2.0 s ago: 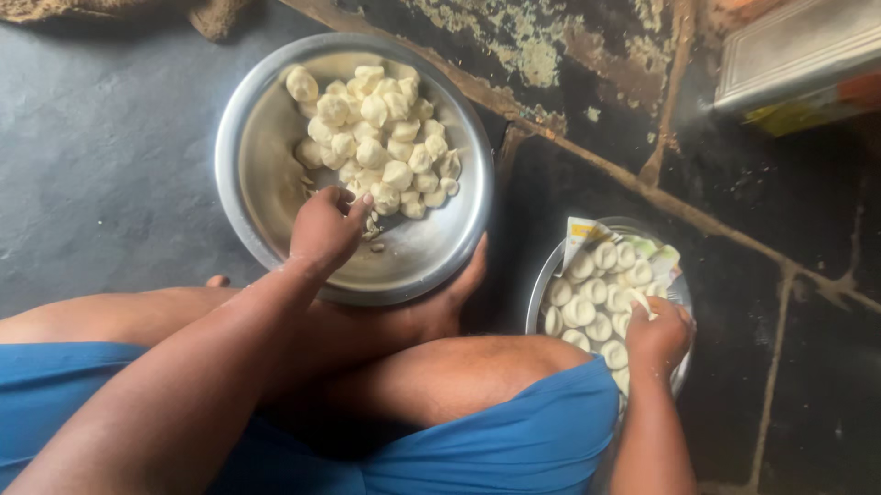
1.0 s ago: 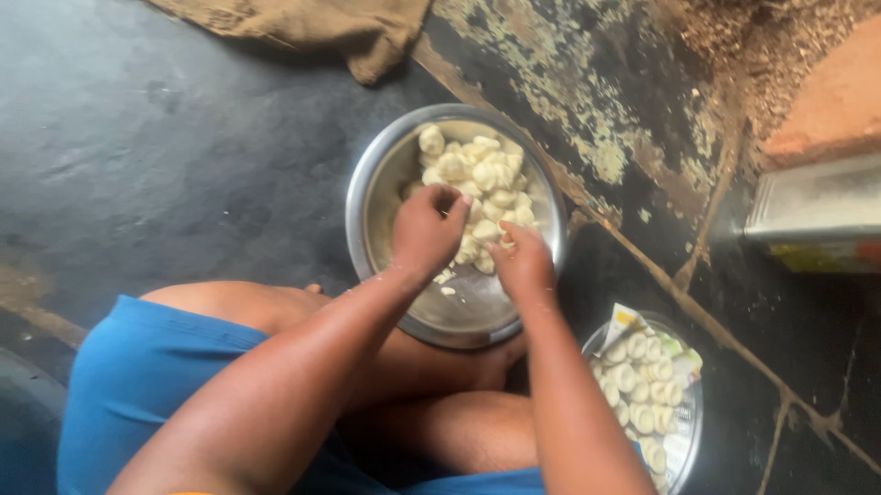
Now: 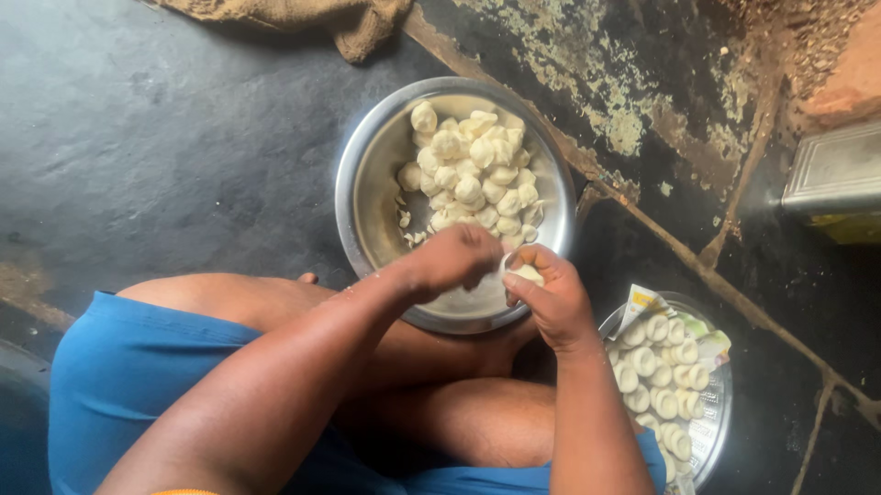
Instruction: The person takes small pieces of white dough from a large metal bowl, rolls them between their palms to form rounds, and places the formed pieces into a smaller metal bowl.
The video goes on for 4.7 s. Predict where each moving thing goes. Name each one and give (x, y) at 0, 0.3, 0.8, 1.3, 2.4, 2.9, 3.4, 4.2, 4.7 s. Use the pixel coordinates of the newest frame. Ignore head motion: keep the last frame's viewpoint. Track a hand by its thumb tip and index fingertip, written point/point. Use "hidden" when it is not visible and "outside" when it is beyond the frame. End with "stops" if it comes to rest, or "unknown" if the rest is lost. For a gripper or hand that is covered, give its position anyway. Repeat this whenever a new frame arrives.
white dough piece: (526, 276) (542, 270) (465, 274) (469, 294) (471, 310) (477, 306) (482, 296) (493, 238) (461, 283)
left hand: (505, 247)/(492, 270) (478, 264)/(469, 263) (441, 219)/(489, 209) (452, 224)/(467, 202) (470, 228)/(465, 201) (480, 231)/(467, 200) (482, 228)/(477, 208) (459, 211)/(483, 238) (461, 218)/(491, 262)
right hand: (507, 282)/(507, 269) (537, 253)/(532, 240) (483, 263)/(495, 250) (515, 280)/(526, 236) (529, 262)/(540, 229) (524, 260)/(522, 218) (516, 241)/(513, 210) (490, 251)/(499, 229) (496, 277)/(471, 265)

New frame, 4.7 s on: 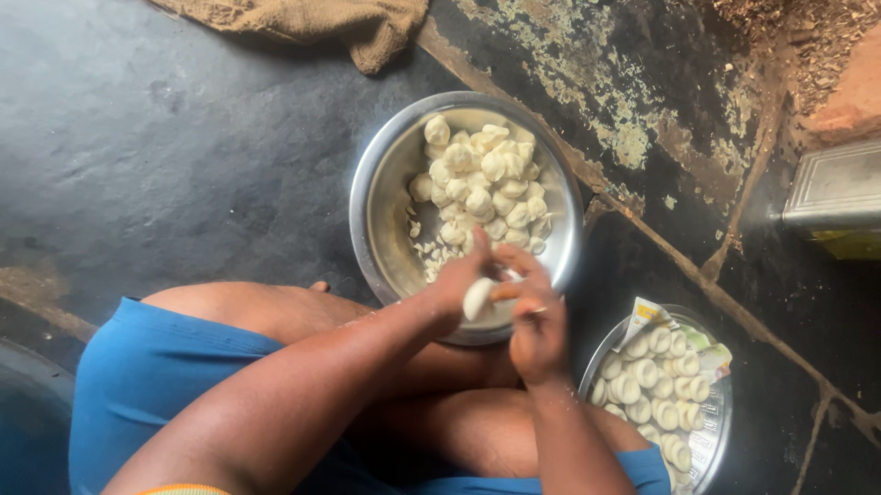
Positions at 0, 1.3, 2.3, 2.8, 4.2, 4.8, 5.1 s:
white dough piece: (478, 297) (751, 488) (635, 461) hidden hidden hidden hidden
white dough piece: hidden hidden hidden hidden (533, 283) (547, 297) (496, 303)
left hand: (478, 230)/(506, 274) (466, 246)/(446, 243) (444, 260)/(427, 258) (467, 233)/(450, 231) (524, 269)/(509, 295) (473, 281)/(469, 270) (502, 228)/(518, 228)
right hand: (519, 298)/(490, 281) outside (639, 453)/(646, 454) (686, 375)/(698, 361) (519, 293)/(531, 252) (565, 275)/(546, 282) (524, 279)/(510, 244)

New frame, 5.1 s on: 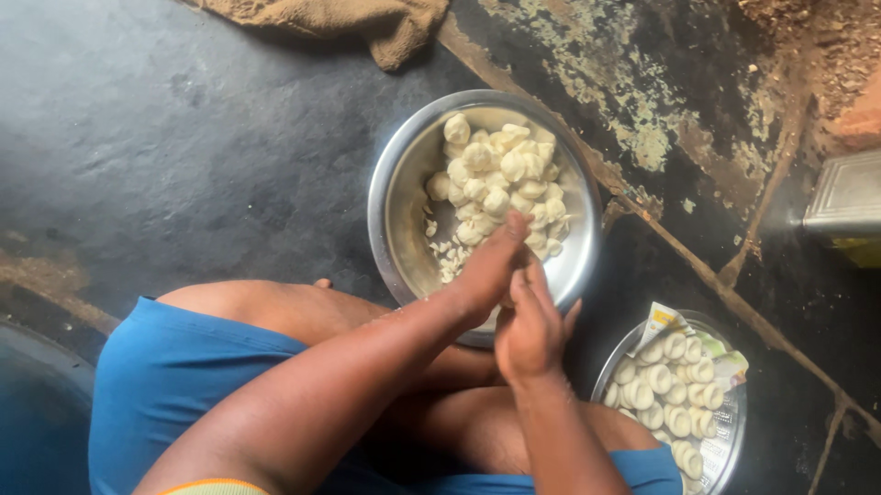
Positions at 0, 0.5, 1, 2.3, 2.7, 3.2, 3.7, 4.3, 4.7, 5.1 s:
white dough piece: (509, 293) (513, 313) (517, 299) (486, 316) (499, 319) (504, 251) (480, 275) (487, 333) (485, 300) (738, 435)
left hand: (515, 219)/(530, 220) (523, 232)/(533, 203) (519, 246)/(513, 214) (490, 235)/(488, 204) (509, 248)/(507, 198) (485, 226)/(515, 240) (443, 204)/(489, 215) (501, 268)/(500, 267) (501, 228)/(486, 216) (488, 251)/(466, 237)
right hand: (538, 268)/(523, 235) (561, 272)/(529, 231) (559, 268)/(536, 237) (560, 270)/(534, 243) (593, 280)/(546, 230) (507, 278)/(516, 249) (480, 305)/(476, 271) (515, 291)/(509, 235) (492, 309)/(502, 296) (733, 446)/(761, 447)

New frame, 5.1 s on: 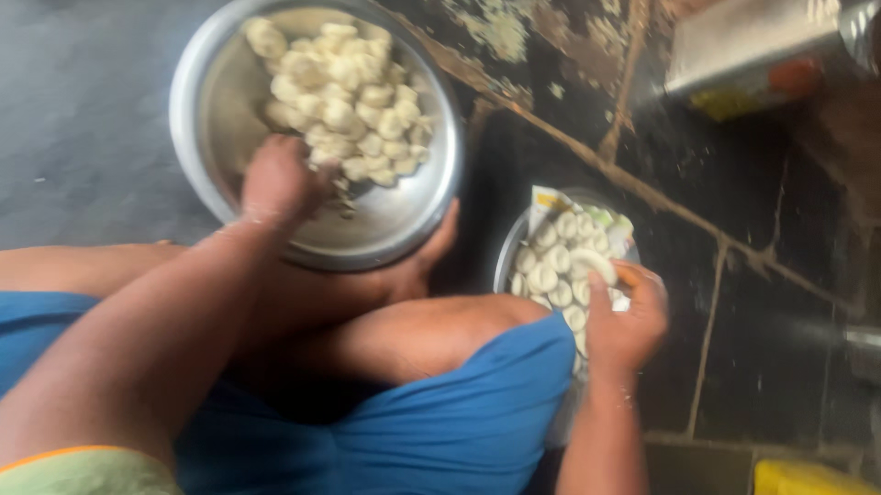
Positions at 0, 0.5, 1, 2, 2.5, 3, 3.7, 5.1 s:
white dough piece: (592, 265) (573, 343) (559, 344) hidden hidden hidden hidden hidden
white dough piece: hidden hidden hidden (328, 132) (384, 168) (415, 165) (348, 204) (366, 204)
left hand: (334, 165)/(306, 157) (320, 176)/(301, 174) (318, 165)/(301, 165) (209, 15)/(221, 34) (378, 161)/(370, 188) (343, 157)/(348, 160) (298, 115)/(343, 117) (345, 143)/(344, 126)
right hand: (590, 277)/(610, 268) (572, 348)/(584, 345) (559, 336)/(565, 338) (322, 146)/(333, 121) (373, 189)/(362, 151) (418, 152)/(415, 154) (374, 169)/(400, 142) (370, 142)/(391, 104)

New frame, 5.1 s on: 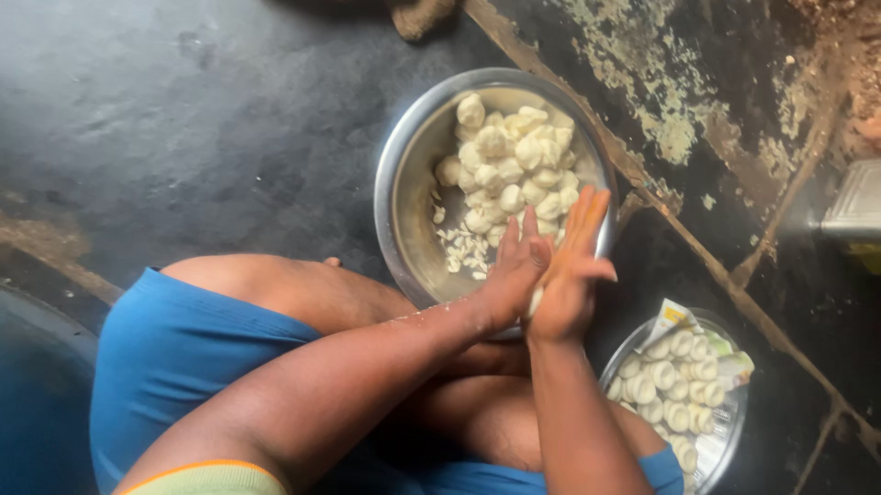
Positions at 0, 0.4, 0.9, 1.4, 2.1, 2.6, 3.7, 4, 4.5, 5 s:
white dough piece: (535, 298) (535, 300) (519, 295) (528, 256) (499, 260) (505, 313) outside (681, 468) hidden hidden
left hand: (540, 244)/(524, 209) (541, 243)/(536, 214) (524, 226)/(531, 200) (513, 207)/(535, 231) (475, 189)/(514, 207) (534, 271)/(510, 258) (492, 219)/(478, 225) (489, 225)/(473, 229) (505, 211)/(490, 212) (495, 172)/(491, 179)
right hand: (575, 262)/(588, 216) (565, 257)/(551, 250) (580, 247)/(561, 225) (525, 263)/(542, 227) (516, 305)/(503, 259) (536, 262)/(545, 215) outside (691, 467)/(697, 471) (738, 435)/(742, 435) (536, 235)/(551, 224)

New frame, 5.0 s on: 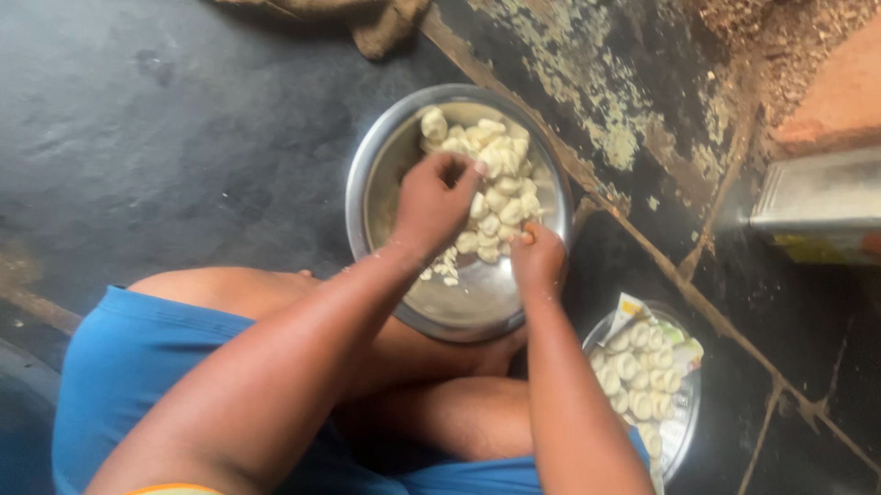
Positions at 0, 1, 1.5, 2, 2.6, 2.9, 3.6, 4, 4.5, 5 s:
white dough piece: (524, 235) (554, 271) (572, 273) (513, 285) (524, 294) (509, 294) (497, 295) (498, 298) (516, 296) (523, 259)
left hand: (483, 165)/(477, 173) (548, 256)/(530, 278) (532, 247)/(529, 233) (511, 211)/(532, 200) (527, 232)/(510, 188) (515, 221)/(497, 195) (511, 225)/(483, 198) (515, 226)/(483, 195) (526, 231)/(503, 201) (511, 213)/(526, 255)
right hand: (513, 231)/(527, 220) (532, 280)/(534, 255) (567, 271)/(565, 233) (587, 253)/(569, 220) (580, 278)/(562, 205) (541, 271)/(545, 219) (571, 252)/(544, 220) (571, 253)/(541, 220) (597, 265)/(545, 206) (611, 258)/(599, 207)

